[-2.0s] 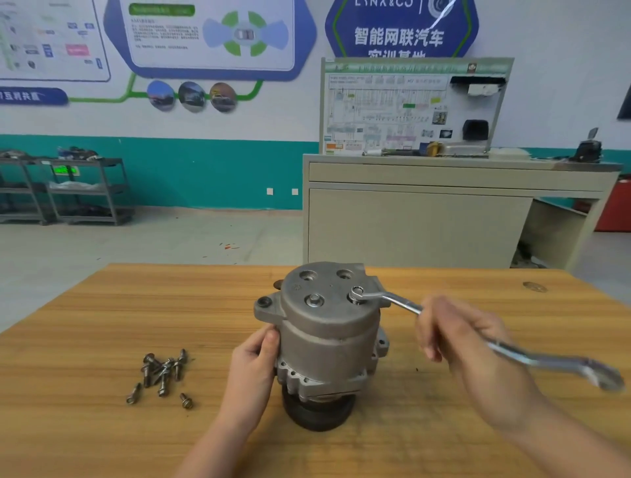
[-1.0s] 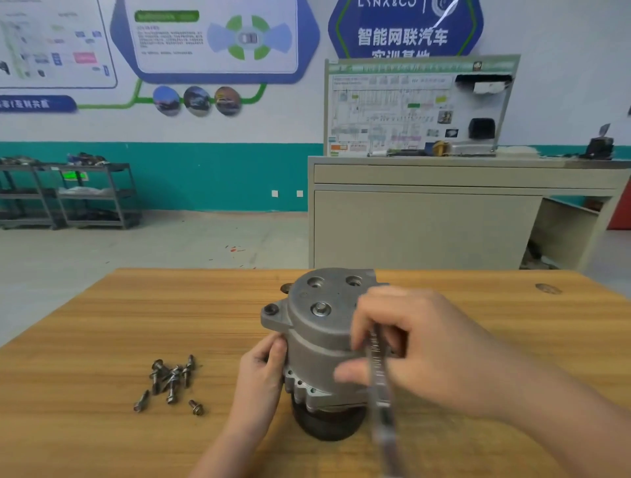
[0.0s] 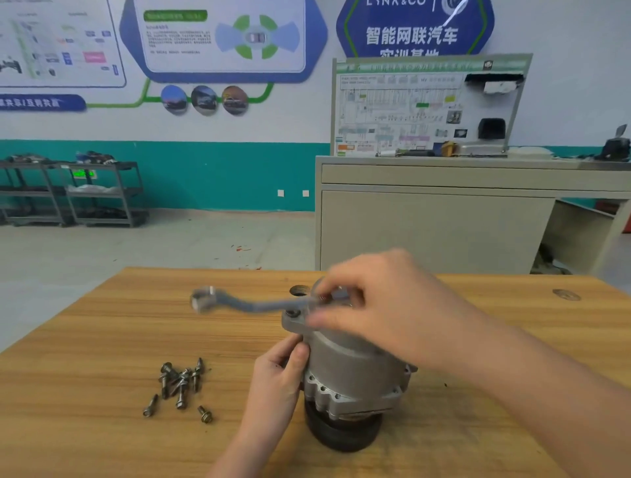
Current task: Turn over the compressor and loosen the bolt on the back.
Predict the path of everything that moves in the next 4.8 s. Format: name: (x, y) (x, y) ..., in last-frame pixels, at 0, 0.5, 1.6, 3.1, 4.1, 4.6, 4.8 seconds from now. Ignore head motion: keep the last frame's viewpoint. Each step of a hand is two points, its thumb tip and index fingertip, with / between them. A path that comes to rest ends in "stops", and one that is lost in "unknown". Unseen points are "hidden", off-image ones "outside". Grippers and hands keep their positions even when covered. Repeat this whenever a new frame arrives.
gray metal compressor: (350, 370) (354, 357) (349, 356) (353, 362) (350, 361) stops
silver offset ring wrench: (286, 305) (463, 278) (476, 284) (312, 264) (337, 256) (549, 373) (483, 279)
short steel bolt: (391, 306) (392, 307) (388, 308) (393, 307) (390, 308) (405, 308) (395, 305)
right hand: (297, 316)/(307, 304) (458, 269)/(442, 289) (437, 270)/(428, 285) (301, 264)/(323, 276) (321, 247)/(333, 266) (455, 347)/(441, 334) (461, 277)/(442, 293)

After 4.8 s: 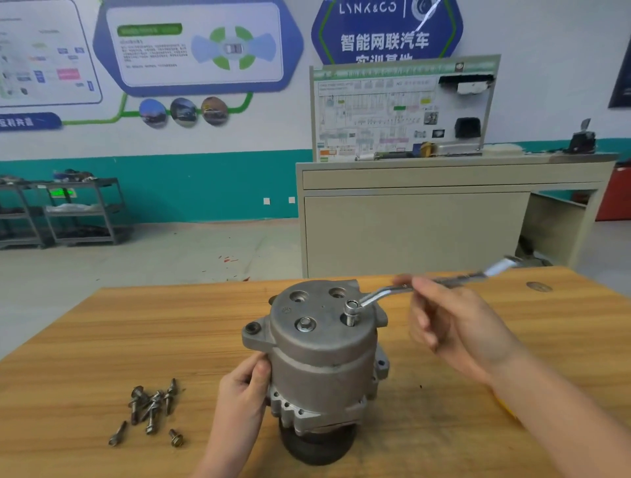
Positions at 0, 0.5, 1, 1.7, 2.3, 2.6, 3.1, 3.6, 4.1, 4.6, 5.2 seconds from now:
gray metal compressor: (319, 369) (324, 370) (324, 368) (314, 375) (314, 375) (314, 375) (314, 375) (314, 375) (328, 365) stops
silver offset ring wrench: (434, 283) (250, 297) (455, 301) (273, 381) (487, 338) (446, 297) (412, 383) (351, 396) (453, 368) (454, 342) (283, 274)
short steel bolt: (352, 313) (346, 314) (350, 311) (350, 309) (350, 308) (305, 271) (255, 337) (212, 393) (175, 442) stops
short steel bolt: (305, 324) (305, 324) (305, 324) (305, 324) (305, 324) (305, 324) (305, 324) (305, 324) (305, 324) (329, 329) (332, 316)
left hand: (265, 357)/(292, 362) (274, 360)/(289, 363) (268, 349)/(288, 372) (236, 344)/(232, 302) (368, 312)/(359, 305) (324, 281)/(315, 267) (164, 381)/(160, 391) (233, 309)/(259, 300) (272, 335)/(274, 305) (275, 349)/(268, 311) (350, 411)/(284, 310)
right hand: (412, 282)/(397, 299) (268, 289)/(276, 300) (401, 295)/(382, 304) (282, 355)/(314, 348) (400, 305)/(392, 299) (390, 266)/(412, 281) (316, 319)/(341, 353) (294, 327)/(322, 372) (441, 295)/(383, 351) (434, 284)/(412, 335) (277, 278)/(288, 275)

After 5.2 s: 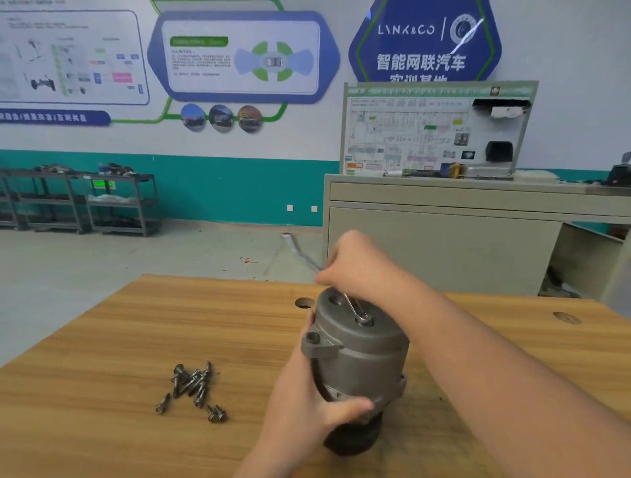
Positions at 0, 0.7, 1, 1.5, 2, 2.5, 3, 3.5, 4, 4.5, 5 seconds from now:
gray metal compressor: (359, 367) (355, 360) (355, 365) (364, 358) (348, 380) (359, 360) (352, 360) (363, 362) stops
silver offset ring wrench: (325, 276) (394, 278) (281, 294) (423, 292) (303, 334) (372, 274) (422, 363) (355, 270) (464, 335) (315, 269) (471, 328)
short steel bolt: (365, 319) (368, 315) (370, 316) (374, 319) (370, 318) (366, 317) (363, 304) (371, 315) stops
left hand: (382, 402)/(326, 308) (398, 414)/(310, 314) (391, 408)/(316, 312) (401, 414)/(319, 311) (386, 398)/(334, 320) (381, 419)/(326, 314) (385, 397)/(334, 306) (386, 412)/(328, 311) (387, 416)/(316, 316) (387, 407)/(309, 306) (387, 406)/(316, 312)
right hand: (319, 278)/(330, 277) (387, 272)/(396, 285) (287, 304)/(293, 300) (411, 272)/(407, 296) (299, 324)/(311, 326) (361, 257)/(382, 281) (367, 328)/(369, 341) (334, 255)/(351, 272) (438, 318)/(413, 335) (309, 278)/(332, 275) (413, 295)/(408, 303)

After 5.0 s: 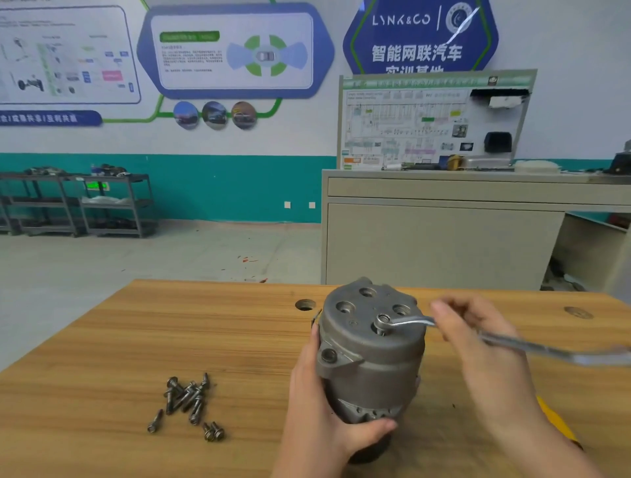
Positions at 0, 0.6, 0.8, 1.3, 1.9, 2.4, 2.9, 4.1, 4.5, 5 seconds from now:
gray metal compressor: (370, 367) (357, 386) (370, 366) (367, 378) (372, 366) (360, 370) (372, 370) (349, 364) (374, 361) (371, 365)
silver offset ring wrench: (498, 340) (319, 360) (514, 357) (289, 301) (401, 273) (433, 397) (358, 266) (311, 368) (448, 293) (347, 272)
short steel bolt: (383, 324) (386, 319) (387, 317) (385, 317) (384, 316) (402, 321) (392, 318) hidden (389, 312) (376, 324)
left hand: (401, 426)/(319, 318) (400, 416)/(349, 328) (397, 418)/(324, 315) (397, 434)/(321, 318) (396, 426)/(324, 316) (397, 426)/(327, 317) (398, 430)/(329, 318) (376, 420)/(365, 338) (400, 407)/(343, 302) (388, 389)/(328, 306)
right hand: (429, 302)/(423, 311) (317, 334)/(332, 335) (433, 305)/(427, 315) (297, 304)/(297, 299) (382, 273)/(384, 292) (371, 343)/(372, 345) (341, 277)/(349, 285) (298, 343)/(330, 339) (426, 273)/(416, 299) (336, 254)/(352, 281)

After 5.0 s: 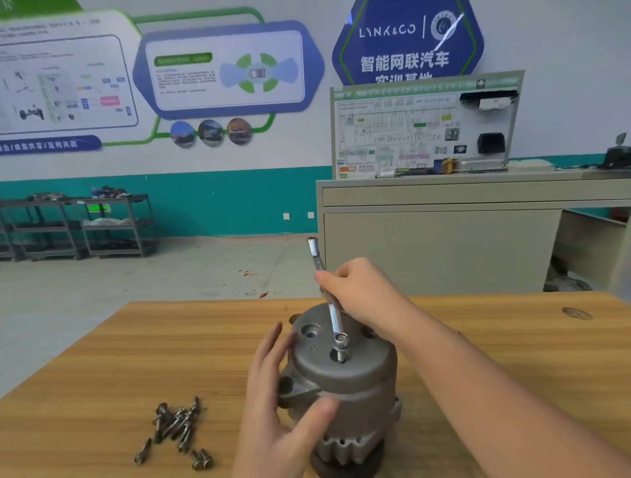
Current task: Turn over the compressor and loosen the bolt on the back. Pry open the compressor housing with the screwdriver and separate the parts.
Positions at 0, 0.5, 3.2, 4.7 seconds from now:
gray metal compressor: (343, 388) (353, 390) (363, 392) (380, 406)
silver offset ring wrench: (326, 289) (417, 260) (484, 416) (484, 416)
yellow-handled screwdriver: (518, 402) (518, 402) (518, 402) (486, 293)
short steel bolt: (340, 348) (297, 305) (153, 431) (153, 431)
left hand: (358, 414)/(306, 326) (295, 297)/(299, 288) (320, 346)/(321, 357) (401, 349)/(378, 300)
right hand: (316, 271)/(332, 298) (408, 242)/(410, 264) (376, 392)/(384, 418) (499, 269)/(483, 266)

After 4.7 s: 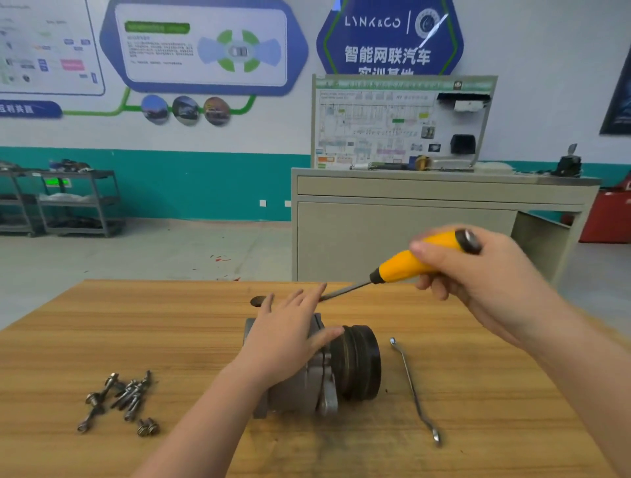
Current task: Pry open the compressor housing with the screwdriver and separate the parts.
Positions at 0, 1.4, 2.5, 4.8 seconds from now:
gray metal compressor: (311, 370) (309, 363) (307, 369) (295, 381)
yellow-handled screwdriver: (399, 267) (358, 228) (292, 228) hidden
left hand: (342, 324)/(328, 280) (327, 374)/(308, 304) (269, 324)/(271, 317) (277, 319)/(288, 319)
right hand: (415, 248)/(409, 247) (359, 164)/(361, 181) (256, 169)/(274, 180) unknown

